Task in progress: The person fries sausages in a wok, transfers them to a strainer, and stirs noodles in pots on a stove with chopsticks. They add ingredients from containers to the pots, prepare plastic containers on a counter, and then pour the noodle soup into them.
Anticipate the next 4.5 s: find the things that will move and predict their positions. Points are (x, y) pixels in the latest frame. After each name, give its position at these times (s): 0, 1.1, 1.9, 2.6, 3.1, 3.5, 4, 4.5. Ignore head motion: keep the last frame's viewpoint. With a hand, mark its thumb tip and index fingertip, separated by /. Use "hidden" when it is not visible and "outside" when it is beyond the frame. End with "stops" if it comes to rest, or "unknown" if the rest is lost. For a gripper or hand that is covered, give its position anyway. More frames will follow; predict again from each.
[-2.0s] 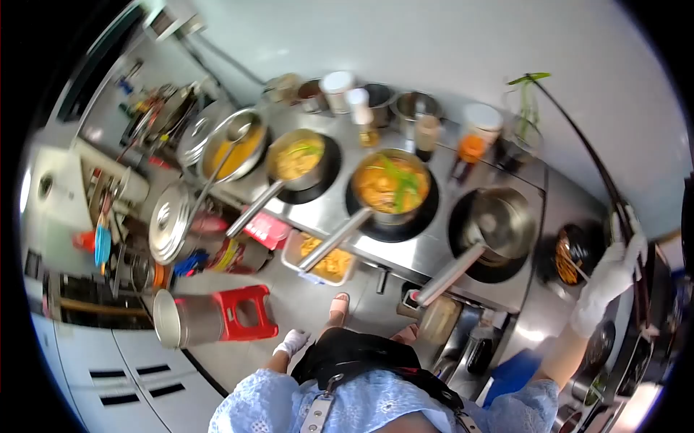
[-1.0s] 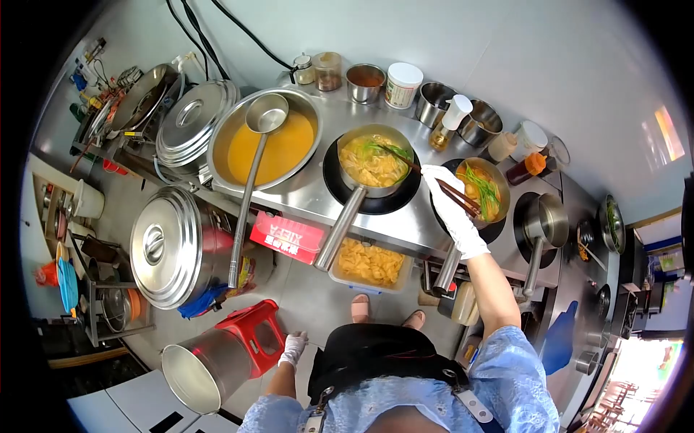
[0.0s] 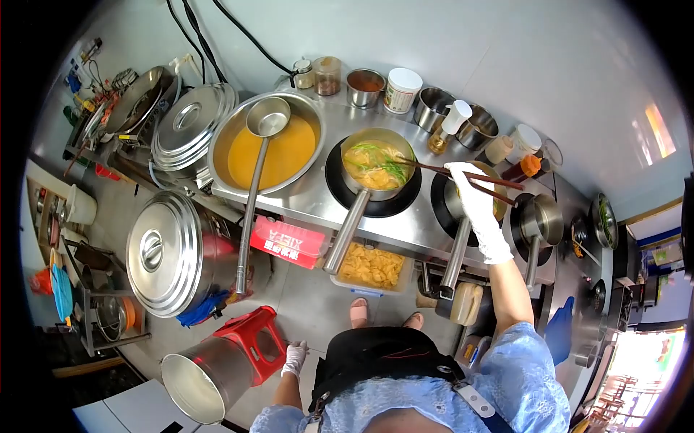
long dark wooden chopsticks: (458, 175) (448, 175) (507, 193) (533, 242) (538, 238) (537, 219) (537, 228) (544, 220)
leafy green vegetables: (385, 165) (367, 154) stops
left hand: (305, 341)/(306, 343) (304, 332)/(304, 336) (304, 331)/(305, 334) (329, 318)/(329, 322) (336, 346)/(335, 350) (348, 344)/(346, 347) (350, 346)/(348, 349) (353, 348)/(353, 351)
right hand: (450, 170)/(448, 170) (440, 170)/(438, 166) (508, 189)/(504, 183) (540, 240)/(537, 236) (542, 235)/(540, 231) (542, 218)/(539, 214) (545, 228)/(543, 223) (550, 219)/(546, 216)

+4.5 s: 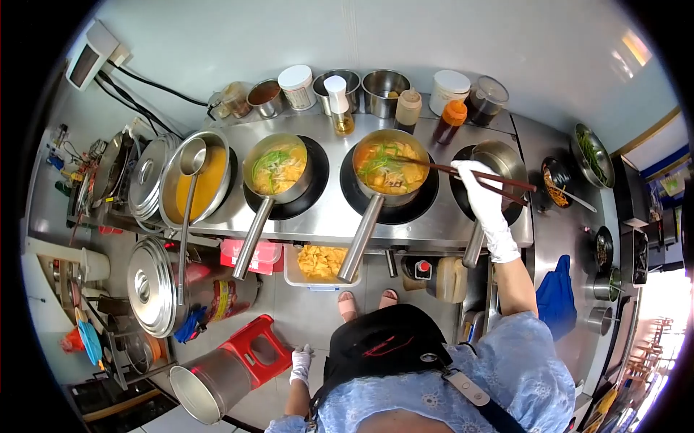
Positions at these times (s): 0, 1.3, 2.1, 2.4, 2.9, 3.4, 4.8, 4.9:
long dark wooden chopsticks: (461, 173) (277, 170) (380, 186) (385, 198) (403, 196) stops
leafy green vegetables: (270, 163) (284, 154) (275, 161) (275, 161) (275, 161) hidden hidden hidden
left hand: (309, 344)/(311, 347) (289, 351)/(291, 353) (270, 336)/(273, 340) (269, 324)/(272, 327) (293, 324)/(290, 326) (429, 354)/(426, 351) (558, 374)/(557, 371) (558, 377)/(557, 376)
right hand: (457, 171)/(452, 168) (268, 176)/(267, 170) (357, 182)/(354, 171) (381, 214)/(375, 200) (433, 329)/(438, 318) (490, 376)/(488, 379) (553, 402)/(551, 405) (553, 404)/(551, 406)

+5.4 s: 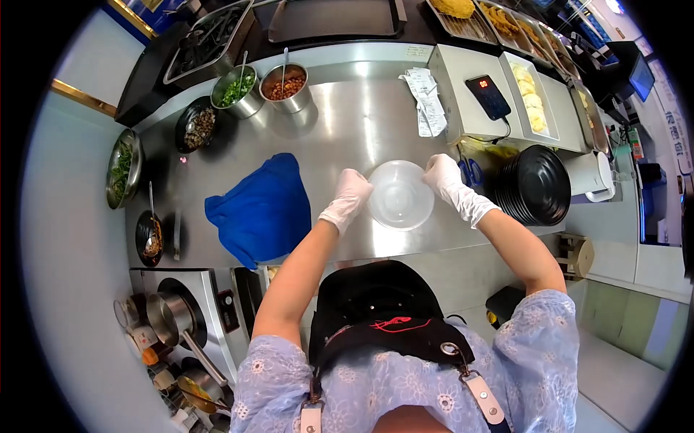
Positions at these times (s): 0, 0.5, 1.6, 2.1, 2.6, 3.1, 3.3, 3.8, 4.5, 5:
clear plastic bowl: (400, 195) (404, 194) (362, 159) (251, 201) stops
clear plastic bowl: hidden hidden (408, 193) (414, 193) (411, 196) (419, 194) (423, 196) (437, 191) (404, 203) (271, 286)
stack of clear plastic bowls: (400, 198) (404, 197) (408, 195) (412, 195) (411, 197) (420, 196) (423, 198) (437, 192) stops
left hand: (368, 189)/(364, 188) (376, 186)/(372, 183) (318, 175)/(319, 167) (247, 210)/(234, 212) (384, 191)/(377, 191) (394, 192)/(386, 192) (396, 193)/(389, 194) (401, 188)/(400, 187) (355, 211)/(354, 209) (252, 304)/(250, 302)
right hand: (427, 172)/(428, 172) (433, 173)/(433, 173) (429, 163)/(441, 159) (432, 174)/(436, 170) (439, 178)/(444, 176) (448, 178)/(452, 177) (452, 176)/(454, 175) (463, 174)/(465, 174) (391, 142)/(393, 135) (327, 212)/(322, 211)

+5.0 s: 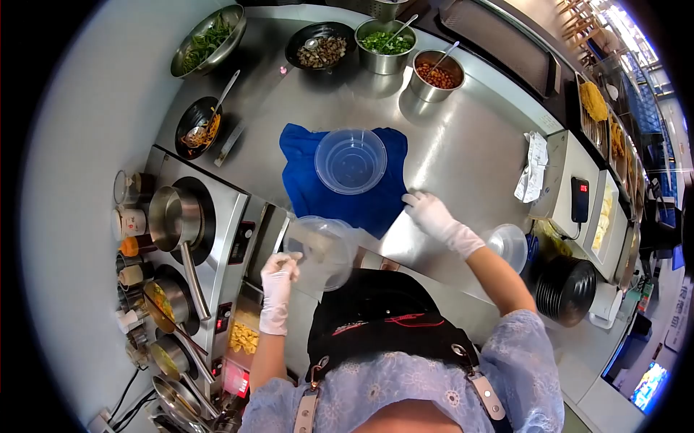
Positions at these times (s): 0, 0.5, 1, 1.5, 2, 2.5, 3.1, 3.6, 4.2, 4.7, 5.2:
clear plastic bowl: (350, 161) (350, 161) (351, 161) (327, 132) stops
clear plastic bowl: (321, 253) (391, 243) (372, 242) (359, 206) (389, 172) stops
blue cloth: (346, 181) (350, 174) (352, 163) (351, 164) (354, 172) (354, 173) (360, 175) stops
clear round plastic lid: hidden hidden hidden hidden hidden hidden hidden hidden hidden (382, 275) (369, 269)
left hand: (293, 262)/(292, 259) (359, 243)/(359, 239) (341, 237)/(340, 234) (333, 219)/(330, 216) (360, 185)/(357, 187) (305, 206)/(307, 204) (298, 300)/(301, 299) (337, 289)/(340, 286) (355, 268)/(359, 267) (368, 275)/(372, 272) (353, 273)/(358, 273)
right hand: (416, 215)/(411, 211) (402, 133)/(408, 133) (381, 145)/(384, 141) (399, 169)/(403, 166) (426, 213)/(428, 204) (420, 123)/(424, 123) (388, 292)/(390, 290) (420, 228)/(427, 222) (451, 219)/(456, 211) (390, 281)/(397, 264) (461, 234)/(469, 224)

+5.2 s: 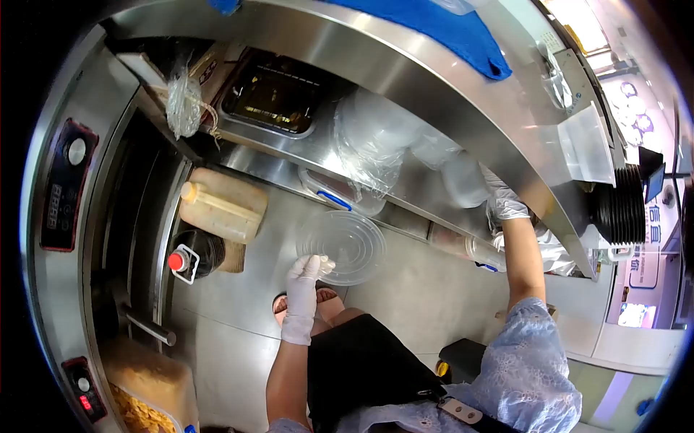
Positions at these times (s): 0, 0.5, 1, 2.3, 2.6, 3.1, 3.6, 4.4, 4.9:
clear round plastic lid: (343, 248) (354, 255) (376, 280) (595, 178) (580, 174) (584, 164) stops
stack of black bowls: (620, 204) (620, 204) (620, 204) (620, 204) (620, 204) (622, 208) (623, 219) stops
yellow printed plastic bag: (585, 159) (585, 159) (585, 159) (585, 159) (585, 159) (585, 159) (585, 159) (610, 176) (639, 179)
left hand: (315, 259)/(323, 259) (323, 263)/(329, 262) (349, 278)/(357, 275) (612, 158)/(598, 168) (593, 167)/(580, 155) (626, 175)/(608, 175) (634, 205)/(630, 183) (583, 155)/(565, 139) (612, 205)/(599, 163)
right hand: (482, 165)/(489, 151) (502, 178)/(507, 167) (501, 201)/(508, 188) (478, 221)/(476, 208) (577, 268)/(578, 261) (639, 253)/(627, 241) (617, 262)/(608, 255) (608, 197)/(608, 198) (621, 226)/(619, 217)

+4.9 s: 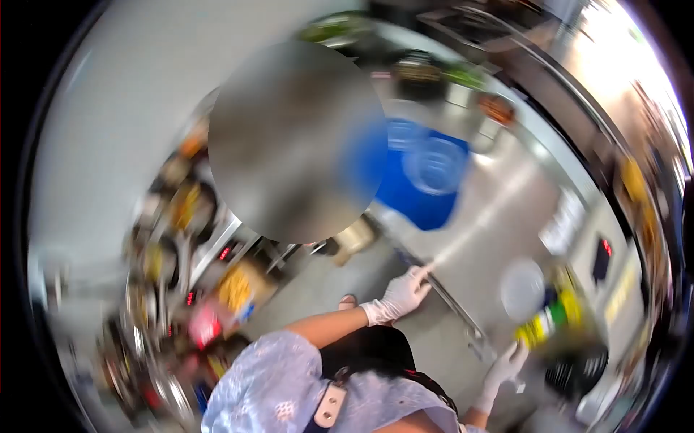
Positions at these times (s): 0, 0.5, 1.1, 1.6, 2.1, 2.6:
long dark wooden chopsticks: hidden (147, 247) (154, 234) (124, 218) (120, 205) (133, 193)
yellow printed plastic bag: (551, 317) (491, 326) (345, 324) stops
left hand: (426, 289)/(426, 270) (217, 324)/(217, 321) (177, 259)/(187, 258) stops
right hand: (513, 343)/(519, 337) (223, 256)/(216, 249) (181, 235)/(174, 230) (155, 212)/(154, 211) (142, 202)/(145, 202) (160, 192)/(163, 192)

